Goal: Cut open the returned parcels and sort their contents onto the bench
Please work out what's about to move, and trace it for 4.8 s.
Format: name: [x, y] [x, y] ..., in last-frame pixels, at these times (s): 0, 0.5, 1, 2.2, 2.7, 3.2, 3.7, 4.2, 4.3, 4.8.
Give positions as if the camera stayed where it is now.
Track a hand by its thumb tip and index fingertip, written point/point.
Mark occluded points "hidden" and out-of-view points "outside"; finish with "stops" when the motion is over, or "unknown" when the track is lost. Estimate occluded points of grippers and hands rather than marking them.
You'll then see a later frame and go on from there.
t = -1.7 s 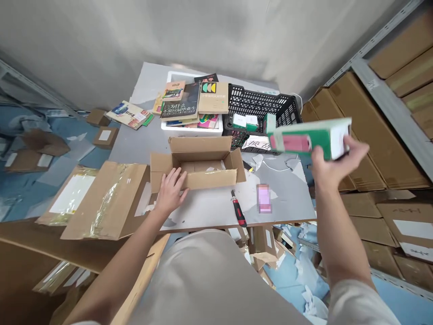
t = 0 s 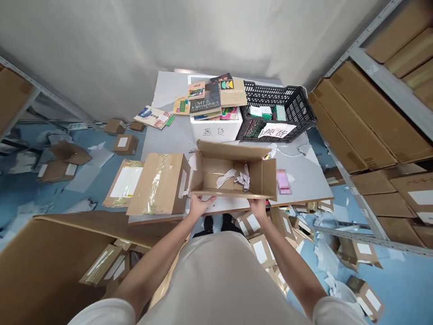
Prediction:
open cardboard box: [233, 173] [312, 216] [366, 271] [347, 302] [336, 274] hidden hidden hidden hidden hidden
long taped cardboard parcel: [160, 184] [160, 184] [160, 184] [160, 184] [160, 184] [162, 183] [161, 185] [221, 170] [228, 172] [228, 172]
left hand: [216, 196]/[207, 187] [240, 224]/[241, 181] [296, 229]/[292, 214] [303, 235]/[296, 229] [249, 200]/[243, 192] [158, 209]/[147, 211] [152, 206]/[146, 205] [197, 173]/[195, 168] [205, 170]/[202, 166] [202, 186]/[192, 181]
right hand: [246, 194]/[247, 189] [319, 249]/[327, 234] [321, 273]/[364, 277] [340, 317]/[338, 308] [298, 243]/[297, 233] [196, 167]/[193, 157] [182, 161]/[182, 154] [248, 178]/[250, 173] [251, 185]/[254, 180] [251, 186]/[253, 178]

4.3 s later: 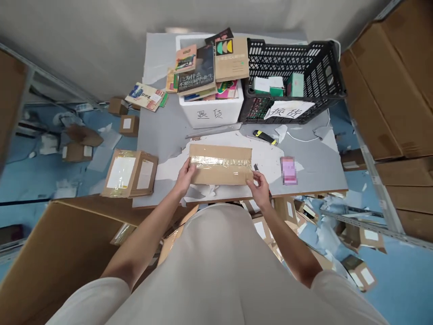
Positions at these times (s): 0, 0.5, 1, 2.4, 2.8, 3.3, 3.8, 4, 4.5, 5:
crumpled white paper scrap: [212, 190] [212, 190] [210, 190] [169, 176] stops
left hand: [194, 165]/[193, 157] [194, 179]/[184, 173] [209, 188]/[204, 193] [198, 167]/[201, 171] [199, 196]/[201, 184] [195, 172]/[195, 178] [194, 163]/[197, 164] [189, 174]/[194, 168] [193, 175]/[194, 176] [192, 173]/[195, 174]
right hand: [247, 180]/[251, 173] [247, 180]/[251, 171] [247, 180]/[252, 172] [249, 172]/[246, 170] [245, 194]/[246, 182] [253, 166]/[253, 175] [251, 167]/[245, 164] [249, 176]/[247, 168] [248, 171]/[248, 173] [250, 169]/[245, 168]

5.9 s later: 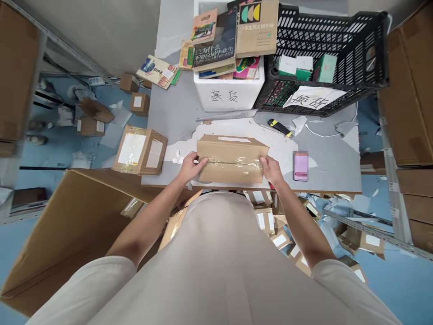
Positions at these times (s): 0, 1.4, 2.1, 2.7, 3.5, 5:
long taped cardboard parcel: [232, 160] [227, 147] [226, 146] [228, 146] hidden [228, 145]
red and black utility knife: [271, 184] [222, 145] [225, 146] [286, 147] [272, 154] [287, 164]
left hand: [206, 159]/[201, 162] [219, 166]/[220, 156] [219, 166]/[219, 156] [223, 164]/[219, 153] unknown
right hand: [260, 157]/[260, 165] [229, 148]/[212, 145] [235, 146]/[222, 146] [292, 153]/[286, 140] [274, 155]/[272, 144] [284, 168]/[289, 156]

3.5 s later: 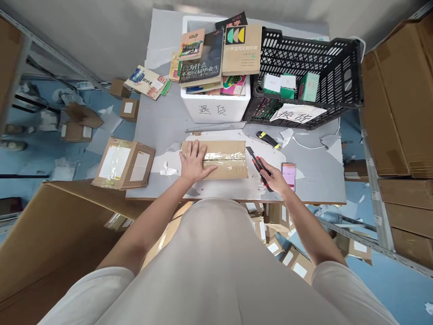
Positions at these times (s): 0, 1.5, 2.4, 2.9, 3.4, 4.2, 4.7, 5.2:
red and black utility knife: [259, 168] [273, 178] [240, 164] [237, 195] [249, 182] [256, 174] stops
right hand: [260, 171]/[259, 158] [269, 184]/[275, 171] [236, 165]/[239, 159] [236, 194]/[238, 191] [248, 180]/[250, 178] [252, 174]/[258, 160] [255, 179]/[252, 164] [258, 180]/[251, 166]

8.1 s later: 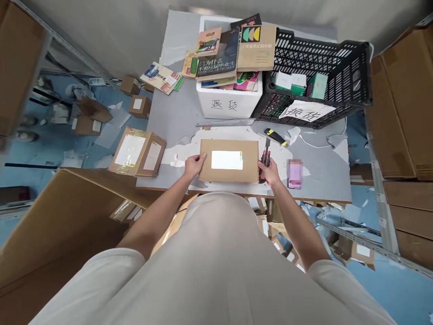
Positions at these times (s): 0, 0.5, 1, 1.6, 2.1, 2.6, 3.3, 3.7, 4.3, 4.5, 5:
long taped cardboard parcel: [229, 161] [227, 161] [231, 161] [232, 154] stops
red and black utility knife: [265, 160] [260, 180] [269, 155] [229, 150] [226, 151] [277, 160] [278, 171] [281, 168] [279, 174] [279, 181] [274, 174]
left hand: [205, 155]/[205, 163] [206, 183]/[205, 176] [204, 153]/[202, 163] [219, 171]/[218, 161] [219, 171]/[218, 161] [220, 170]/[218, 161] [241, 175]/[230, 149] [240, 175]/[228, 148] [240, 171]/[227, 147] [239, 171]/[226, 146] [219, 142]/[211, 131]
right hand: [257, 162]/[261, 160] [252, 185]/[257, 179] [260, 157]/[265, 159] [240, 156]/[227, 147] [232, 155]/[217, 150] [287, 164]/[269, 158] [276, 175]/[275, 160] [278, 169]/[275, 155] [277, 178]/[271, 162] [279, 186]/[273, 170] [273, 174]/[272, 171]

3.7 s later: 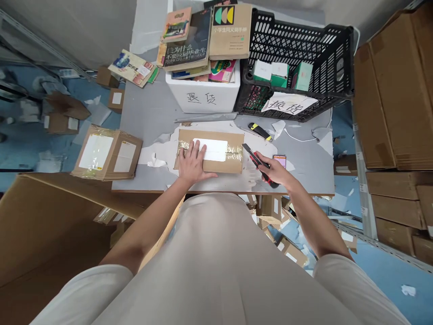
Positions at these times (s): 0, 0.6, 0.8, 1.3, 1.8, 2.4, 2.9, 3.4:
long taped cardboard parcel: [210, 152] [210, 150] [209, 150] [210, 151] [213, 152] [213, 157] [210, 154] [201, 148]
red and black utility knife: [260, 165] [259, 171] [259, 179] [253, 172] [251, 173] [248, 175] [241, 183] [247, 144]
left hand: [218, 174]/[205, 145] [218, 170]/[204, 144] [218, 170]/[203, 144] [193, 140]/[185, 128] [185, 166]/[182, 168] [193, 155]/[189, 148] [185, 130]/[189, 125] [169, 159]/[168, 157]
right hand: [257, 167]/[255, 152] [256, 176]/[251, 159] [258, 184]/[253, 167] [251, 172]/[252, 168] unknown

